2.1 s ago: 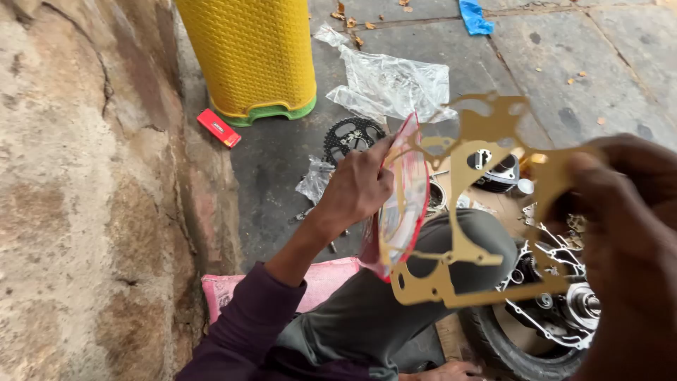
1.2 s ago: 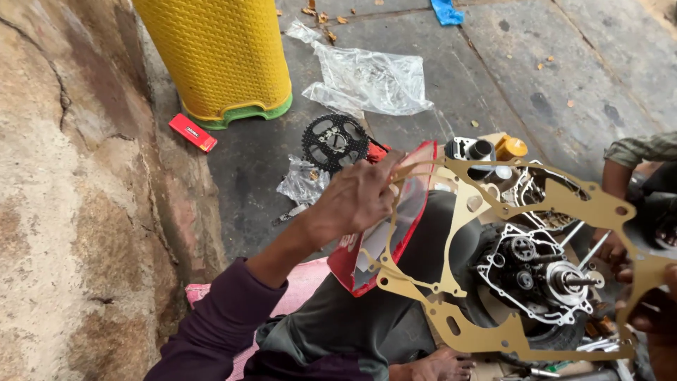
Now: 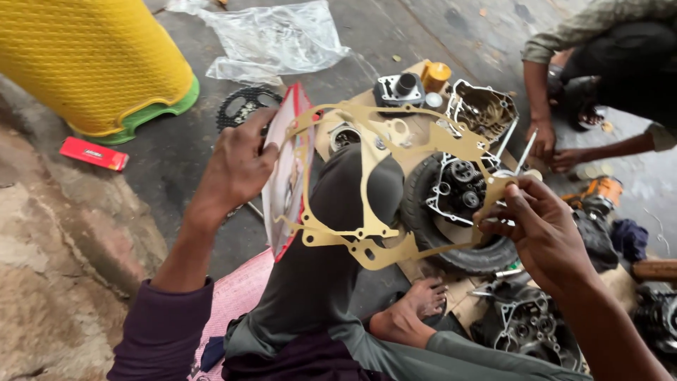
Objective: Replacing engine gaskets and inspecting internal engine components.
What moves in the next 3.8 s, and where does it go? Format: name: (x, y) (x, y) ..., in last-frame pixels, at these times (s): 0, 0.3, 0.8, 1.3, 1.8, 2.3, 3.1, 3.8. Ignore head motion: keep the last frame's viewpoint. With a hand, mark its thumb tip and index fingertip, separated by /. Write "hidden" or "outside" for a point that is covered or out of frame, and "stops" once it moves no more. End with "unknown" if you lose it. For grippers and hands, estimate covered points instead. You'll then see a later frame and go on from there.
red and white plastic packet: (286, 175) (287, 181) (280, 208) (280, 217) (273, 225) (251, 245) (252, 281) (114, 166)
large tan and teal gasket: (407, 185) (415, 182) (446, 175) (438, 182) (430, 189) (419, 188) (406, 169) (403, 211)
thin tan gasket: (333, 178) (334, 187) (331, 206) (332, 225) (330, 216) (323, 231) (260, 315) (94, 207)
left hand: (271, 143)/(275, 112) (275, 150)/(277, 117) (294, 187)/(301, 148) (299, 197)/(311, 163) (290, 207)/(306, 169) (264, 233)/(294, 217) (230, 306)/(281, 299) (89, 129)/(97, 95)
right hand: (514, 190)/(497, 191) (552, 183)/(531, 183) (607, 173)/(568, 184) unknown

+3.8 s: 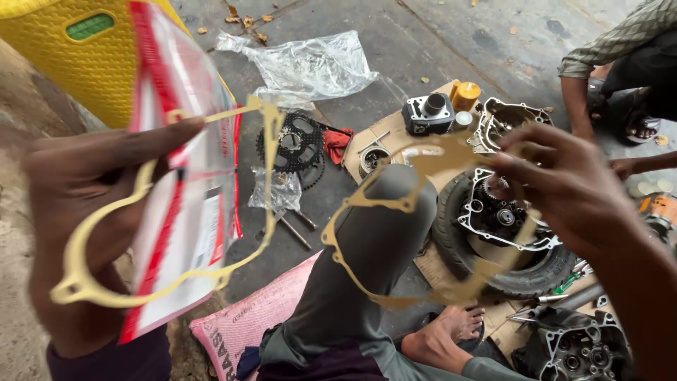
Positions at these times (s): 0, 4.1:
red and white plastic packet: (185, 175) (322, 160)
large tan and teal gasket: (428, 222) (300, 211)
left hand: (170, 145)/(178, 118) outside/(472, 339)
right hand: (500, 162)/(499, 155) outside/(437, 379)

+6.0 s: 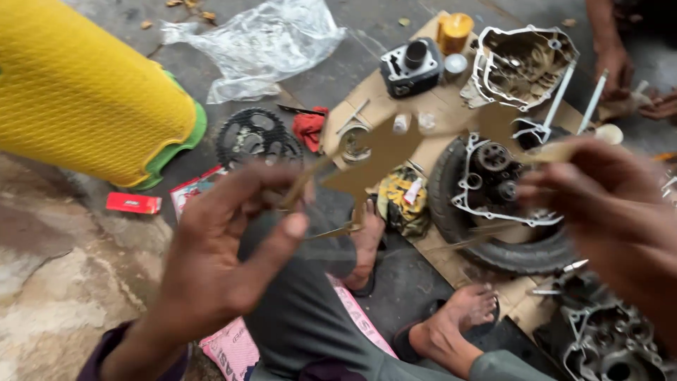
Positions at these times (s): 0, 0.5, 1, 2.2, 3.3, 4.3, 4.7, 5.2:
large tan and teal gasket: (423, 175) (552, 220) hidden (468, 92) (516, 173) (311, 231) stops
small red sealant tube: (414, 192) (414, 192) (414, 192) (556, 326) (585, 320) (523, 252) (519, 229) (542, 253)
left hand: (299, 216)/(307, 194) (552, 246)/(564, 189) (442, 21)/(446, 24) (562, 12)/(549, 43) (473, 177)/(506, 141) (537, 272)/(532, 242) (490, 221)/(502, 235) (526, 273)/(520, 263)
right hand: (555, 179)/(545, 178) (598, 230)/(605, 212) (442, 242)/(424, 218) (543, 330)/(536, 313) (578, 314)/(569, 309) (533, 256)/(535, 243) (522, 263)/(524, 256) (556, 232)/(569, 258)

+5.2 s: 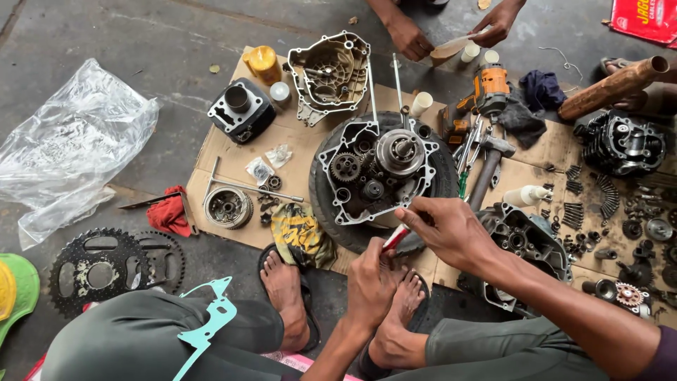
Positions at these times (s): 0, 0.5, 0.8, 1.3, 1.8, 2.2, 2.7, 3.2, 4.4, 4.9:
small red sealant tube: (396, 238) (396, 241) (397, 243) (389, 241) (388, 240) (390, 240) (391, 239) (383, 238) (370, 235) (369, 234)
tiny white tube cap: hidden hidden hidden hidden hidden (401, 225) (403, 226) (411, 213) (431, 254) (431, 257)
left hand: (399, 254)/(392, 247) (393, 247)/(398, 260) (393, 251)/(406, 263) (387, 249)/(388, 248) (387, 245)/(389, 253) (387, 246)/(392, 258) (386, 248)/(388, 256) (386, 248)/(393, 257) (372, 240)/(380, 253) (371, 239)/(379, 252)
right hand: (400, 212)/(421, 225) (399, 217)/(414, 225) (401, 226)/(414, 225) (394, 220)/(407, 222) (393, 219)/(411, 229) (400, 216)/(414, 225) (397, 217)/(409, 221) (413, 213)/(397, 212) (419, 243)/(379, 216) (420, 244)/(382, 215)

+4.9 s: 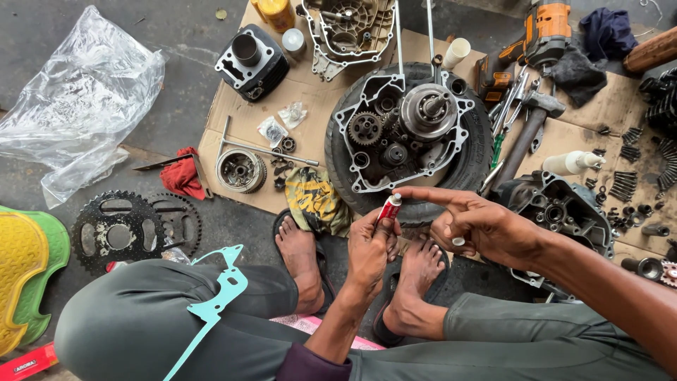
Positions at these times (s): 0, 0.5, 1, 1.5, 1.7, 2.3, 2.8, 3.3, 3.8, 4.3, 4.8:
small red sealant tube: (389, 210) (370, 196) (357, 215) (357, 210) (350, 208) (338, 207) stops
left hand: (391, 215)/(400, 229) (378, 207)/(389, 217) (378, 209)/(389, 231) (378, 208)/(391, 219) (371, 206)/(386, 219) (357, 204)/(370, 215) (362, 203)/(373, 215) stops
right hand: (447, 227)/(404, 190) (470, 234)/(430, 214) (491, 174)/(484, 153) (506, 180)/(485, 137) (508, 178)/(483, 139) (510, 175)/(480, 143) (506, 180)/(479, 150) (509, 181)/(480, 152) (503, 185)/(477, 152) (501, 188)/(480, 150) (500, 196)/(473, 158)

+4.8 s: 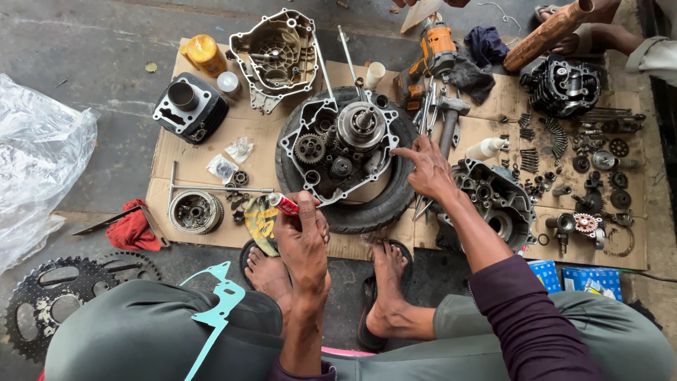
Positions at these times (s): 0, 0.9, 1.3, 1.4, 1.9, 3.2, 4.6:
small red sealant tube: (286, 204) (287, 204) (289, 201) (289, 201) (290, 199) (299, 195) (291, 218)
left hand: (304, 195)/(315, 206) (305, 195)/(317, 205) (309, 193)/(320, 203) (309, 192)/(320, 203) (310, 189)/(322, 199) (317, 184)/(327, 194) (302, 213)/(296, 216)
right hand: (422, 179)/(393, 153) (425, 178)/(399, 150) (423, 180)/(397, 152) (423, 181)/(396, 153) (420, 183)/(395, 157) (417, 187)/(392, 162) (383, 188)/(371, 162)

